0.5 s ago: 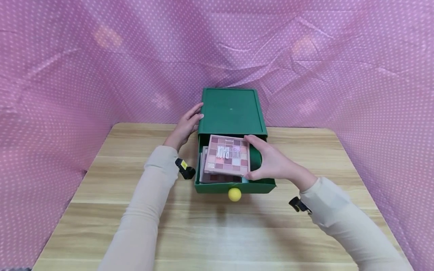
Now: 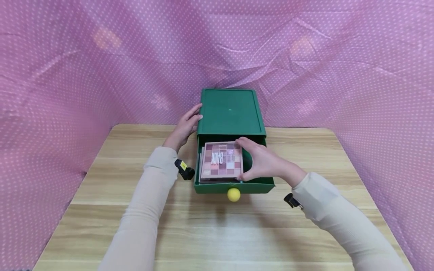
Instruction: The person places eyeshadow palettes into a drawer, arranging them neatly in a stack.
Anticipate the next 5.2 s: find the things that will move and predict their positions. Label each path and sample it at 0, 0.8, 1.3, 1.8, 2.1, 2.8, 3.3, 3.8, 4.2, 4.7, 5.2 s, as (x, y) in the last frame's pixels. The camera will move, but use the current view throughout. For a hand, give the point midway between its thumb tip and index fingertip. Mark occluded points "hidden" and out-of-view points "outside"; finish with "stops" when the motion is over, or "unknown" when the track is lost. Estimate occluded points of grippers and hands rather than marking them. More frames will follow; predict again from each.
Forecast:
pink eyeshadow palette: (222, 160) (218, 162) (218, 165) (218, 165) (218, 165) (218, 165) (218, 165) (218, 165) (218, 160) (217, 146) (218, 138)
green drawer with yellow knob: (235, 186) (235, 186) (235, 186) (235, 186) (235, 186) (235, 186) (235, 186) (235, 186) (234, 182) (233, 166) (232, 155)
right hand: (233, 158) (228, 161) (231, 158) (235, 167) (235, 186) (235, 213) (231, 206) (228, 200) (229, 193) (227, 176) (226, 164)

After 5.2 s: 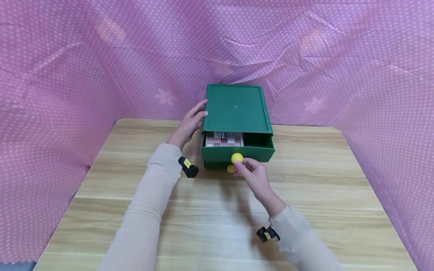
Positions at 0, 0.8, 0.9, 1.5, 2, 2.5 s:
green drawer with yellow knob: (238, 153) (238, 142) stops
right hand: (232, 162) (231, 150) stops

